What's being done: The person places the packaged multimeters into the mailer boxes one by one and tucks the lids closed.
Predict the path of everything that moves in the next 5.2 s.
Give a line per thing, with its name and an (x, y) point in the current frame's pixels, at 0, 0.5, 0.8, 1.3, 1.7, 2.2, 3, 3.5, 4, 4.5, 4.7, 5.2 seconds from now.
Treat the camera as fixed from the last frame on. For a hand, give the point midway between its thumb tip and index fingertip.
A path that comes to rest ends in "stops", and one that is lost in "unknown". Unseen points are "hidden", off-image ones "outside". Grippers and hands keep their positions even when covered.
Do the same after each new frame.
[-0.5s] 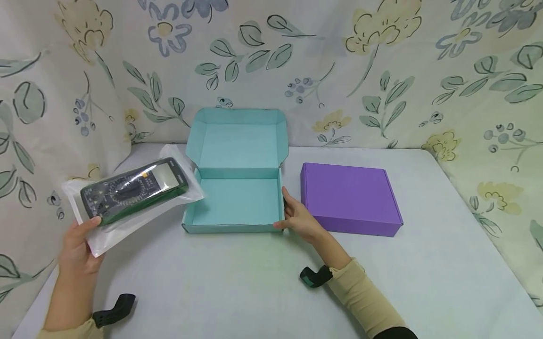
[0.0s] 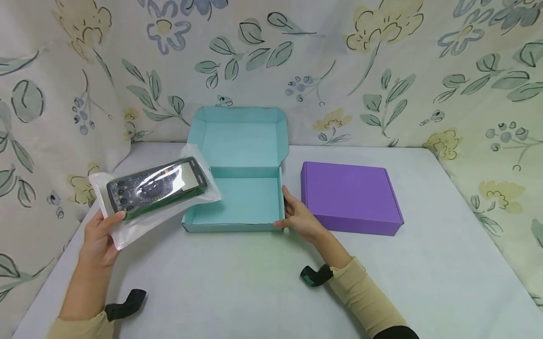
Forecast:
multimeter in plastic bag: hidden (183, 191) (197, 190) (217, 189) (226, 192) (233, 192) (239, 192) (239, 193) stops

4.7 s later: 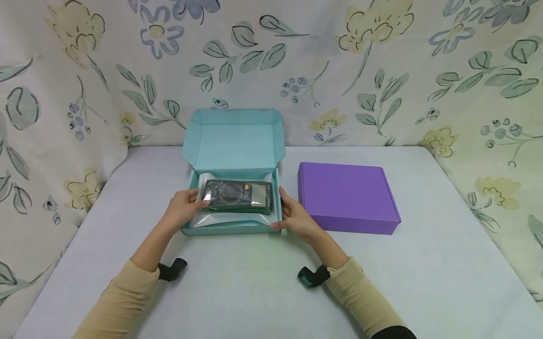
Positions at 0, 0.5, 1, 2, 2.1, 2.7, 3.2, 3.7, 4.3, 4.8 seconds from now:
left hand: (201, 196) (204, 194) (195, 186) (165, 153) (168, 153) (172, 152) (173, 154) (172, 159) (176, 159) (170, 166)

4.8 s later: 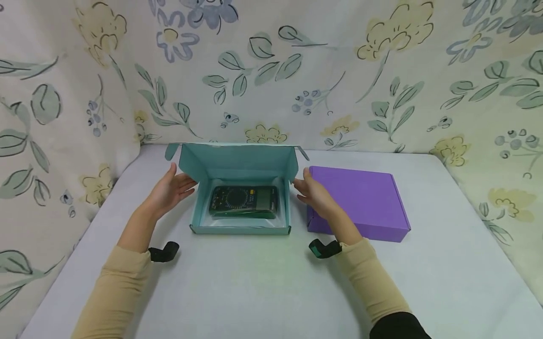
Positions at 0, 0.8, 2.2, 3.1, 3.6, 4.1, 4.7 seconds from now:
light teal mailer box: (242, 191) (242, 197) (241, 203) (245, 200) stops
left hand: (183, 166) (182, 172) (176, 196) (190, 202) (191, 211) (191, 214) (193, 216)
right hand: (297, 173) (297, 176) (297, 192) (295, 199) (291, 213) (289, 217) (289, 222)

